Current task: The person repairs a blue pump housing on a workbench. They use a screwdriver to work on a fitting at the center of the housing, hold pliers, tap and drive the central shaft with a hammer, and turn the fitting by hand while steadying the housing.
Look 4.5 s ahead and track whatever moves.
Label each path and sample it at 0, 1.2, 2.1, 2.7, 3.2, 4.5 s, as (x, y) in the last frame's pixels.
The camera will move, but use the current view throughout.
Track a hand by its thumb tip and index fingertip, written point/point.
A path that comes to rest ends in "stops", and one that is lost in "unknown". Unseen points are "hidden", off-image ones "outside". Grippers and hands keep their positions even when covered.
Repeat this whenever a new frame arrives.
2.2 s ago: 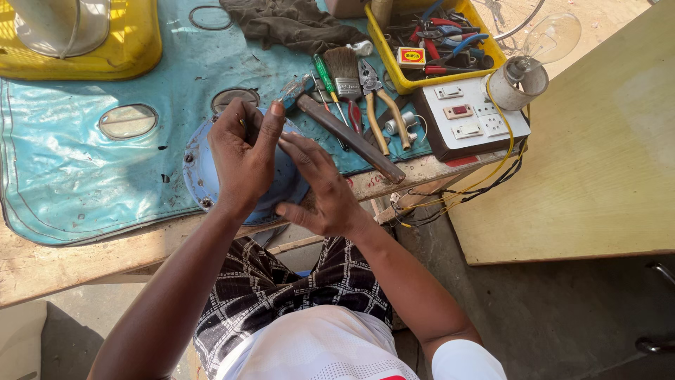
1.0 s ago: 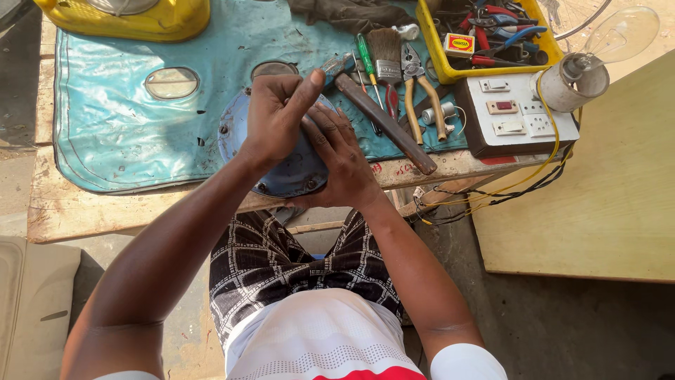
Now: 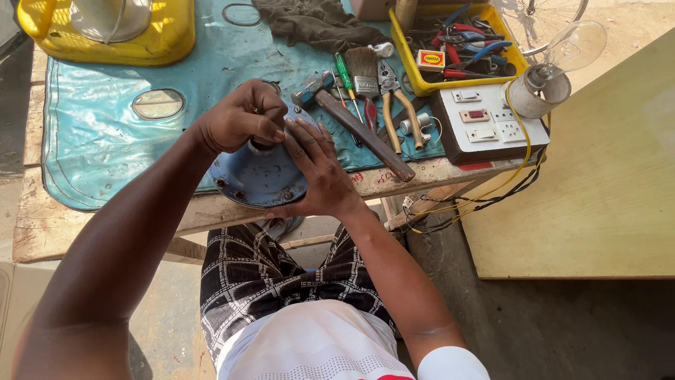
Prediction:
blue-headed hammer with wooden handle: (353, 125) (353, 125) (374, 164) (369, 218) (362, 238) (379, 219)
left hand: (284, 132)/(249, 122) (251, 88)/(266, 82) (268, 126)/(268, 120) (272, 125)/(261, 118) (266, 119)/(263, 111) (264, 124)/(263, 114)
right hand: (267, 214)/(284, 133) (261, 212)/(284, 130) (377, 178)/(372, 182) (366, 233)/(364, 230) (347, 240)/(347, 234) (375, 231)/(368, 230)

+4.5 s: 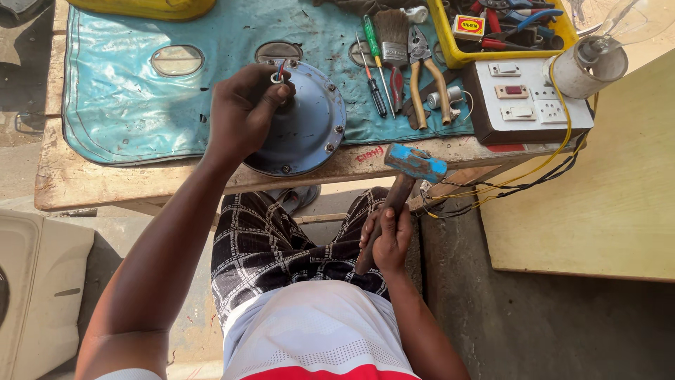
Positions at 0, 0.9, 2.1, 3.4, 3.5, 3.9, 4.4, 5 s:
blue-headed hammer with wooden handle: (398, 197) (404, 190) (364, 182) (434, 189) (462, 194) (406, 171) (365, 119) (363, 124)
left hand: (286, 89)/(285, 79) (283, 85)/(273, 80) (290, 93)/(281, 87) (288, 97)/(277, 100) (288, 97)/(272, 99) (285, 90)/(269, 94) (322, 48)/(291, 83) (308, 91)/(275, 91)
right hand: (392, 210)/(384, 209) (395, 201)/(387, 199) (361, 190)/(356, 197) (428, 197)/(413, 199) (456, 199)/(429, 200) (396, 180)/(388, 187) (340, 127)/(359, 129) (337, 133)/(355, 135)

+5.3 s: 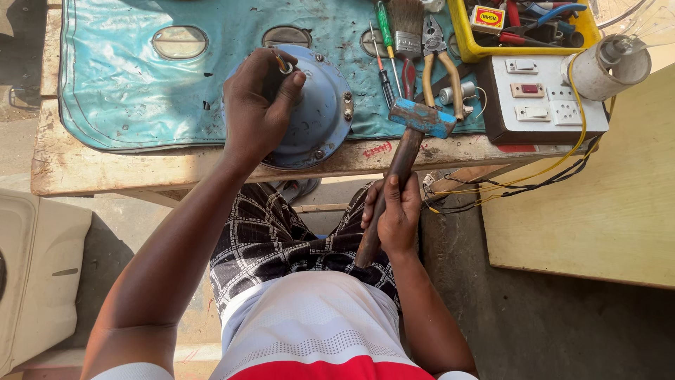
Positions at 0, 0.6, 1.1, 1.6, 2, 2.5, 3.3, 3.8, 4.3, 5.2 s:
blue round pump housing with central shaft: (288, 107) (280, 103) (288, 101) (285, 103) (277, 101) (277, 102) (277, 103) (274, 106) (274, 103) (291, 100)
blue-headed hammer with wooden handle: (401, 169) (364, 194) (407, 195) (474, 193) (410, 150) (357, 111) (360, 113) (359, 112) (359, 111) (391, 109)
left hand: (299, 75)/(288, 68) (285, 69)/(275, 63) (288, 70)/(293, 61) (287, 71)/(271, 73) (284, 65)/(264, 65) (325, 29)/(291, 68) (312, 60)/(293, 69) (319, 67)/(288, 71) (311, 67)/(276, 74) (295, 138)/(282, 45)
right hand: (392, 177)/(385, 182) (357, 200)/(354, 200) (401, 203)/(392, 201) (463, 187)/(446, 187) (384, 158)/(391, 157) (329, 116)/(354, 121) (332, 111)/(353, 116) (332, 109)/(351, 114) (330, 109)/(352, 115) (389, 127)/(393, 104)

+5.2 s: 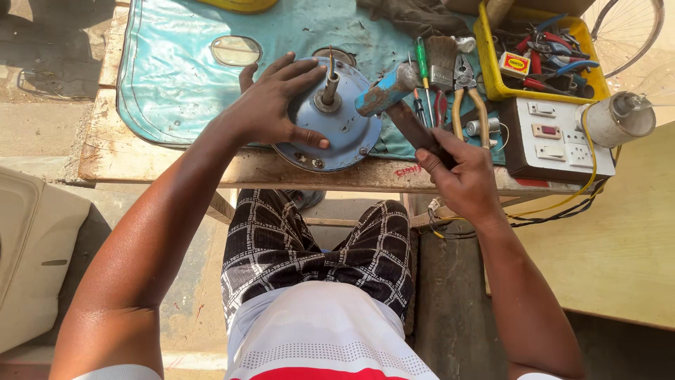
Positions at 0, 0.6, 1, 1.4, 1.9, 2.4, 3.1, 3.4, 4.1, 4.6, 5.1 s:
blue round pump housing with central shaft: (325, 116) (325, 117) (326, 115) (322, 112) (316, 116) (326, 120) (320, 120) (330, 120) (322, 120) (323, 120) (319, 129)
blue-headed hammer with wooden handle: (420, 135) (411, 125) (407, 131) (459, 147) (460, 171) (424, 192) (416, 201) (422, 217) (428, 224) (399, 152) (402, 124)
left hand: (325, 152)/(322, 66) (320, 154)/(330, 69) (321, 150)/(329, 63) (330, 91)/(326, 80) (326, 91)/(312, 91) (331, 92)/(332, 84) (326, 90)/(312, 85) (332, 89)/(325, 72) (328, 91)/(320, 87) (350, 57)/(348, 74) (358, 64)/(336, 98)
right hand: (417, 151)/(421, 130) (409, 144)/(413, 106) (406, 146)/(408, 109) (449, 163)/(468, 133) (454, 188)/(465, 164) (414, 209)/(419, 192) (402, 207)/(404, 205) (418, 220)/(415, 219) (422, 225)/(420, 225) (364, 151)/(394, 150) (370, 125)/(398, 122)

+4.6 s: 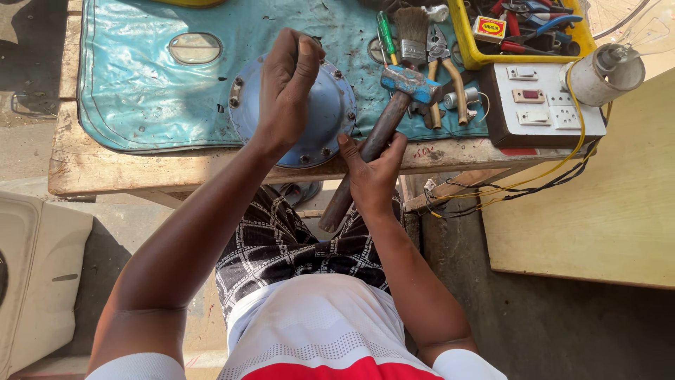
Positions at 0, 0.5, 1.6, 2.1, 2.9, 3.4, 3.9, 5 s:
blue-headed hammer with wooden handle: (380, 135) (380, 106) (401, 158) (448, 197) (405, 189) (404, 189) (396, 181) (391, 194)
left hand: (308, 40)/(312, 59) (314, 47)/(300, 85) (304, 84)/(285, 79) (299, 76)/(287, 67) (287, 71)/(281, 65) (276, 61)/(291, 55) (306, 71)/(282, 67) (282, 86)/(290, 76)
right hand: (344, 138)/(375, 133) (347, 110)/(377, 104) (387, 167)/(393, 159) (454, 201)/(435, 196) (401, 192)/(388, 197) (401, 193)/(387, 197) (392, 182)/(382, 191) (390, 195)/(380, 199)

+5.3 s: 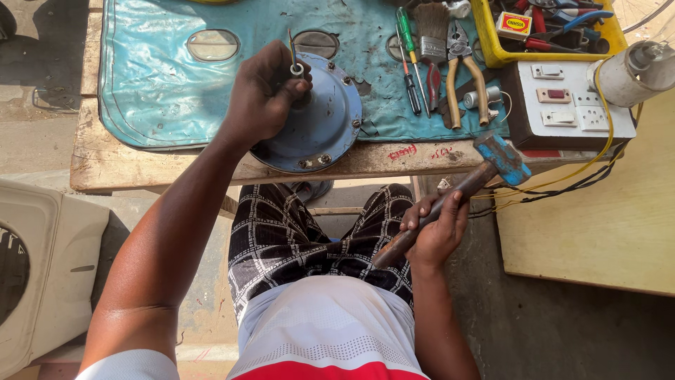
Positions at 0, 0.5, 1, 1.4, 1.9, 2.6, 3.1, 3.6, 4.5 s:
blue round pump housing with central shaft: (303, 114) (300, 113) (300, 113) (294, 104) (295, 106) (290, 103) (287, 101) stops
blue-headed hammer with wooden handle: (461, 192) (463, 193) (444, 191) (410, 188) (402, 192) (399, 187) (417, 190) (412, 194) (406, 196)
left hand: (302, 84)/(293, 78) (308, 82)/(284, 79) (303, 79)/(305, 73) (302, 64)/(288, 60) (299, 75)/(290, 64) (294, 69)/(299, 67) (295, 62)/(262, 51) (286, 63)/(288, 52) (287, 63)/(290, 53)
right hand: (460, 194)/(442, 195) (464, 196)/(445, 194) (441, 191)/(426, 194) (398, 195)/(393, 189) (398, 195)/(388, 199) (390, 193)/(383, 194) (409, 195)/(400, 196) (405, 196)/(397, 197) (398, 198)/(391, 197)

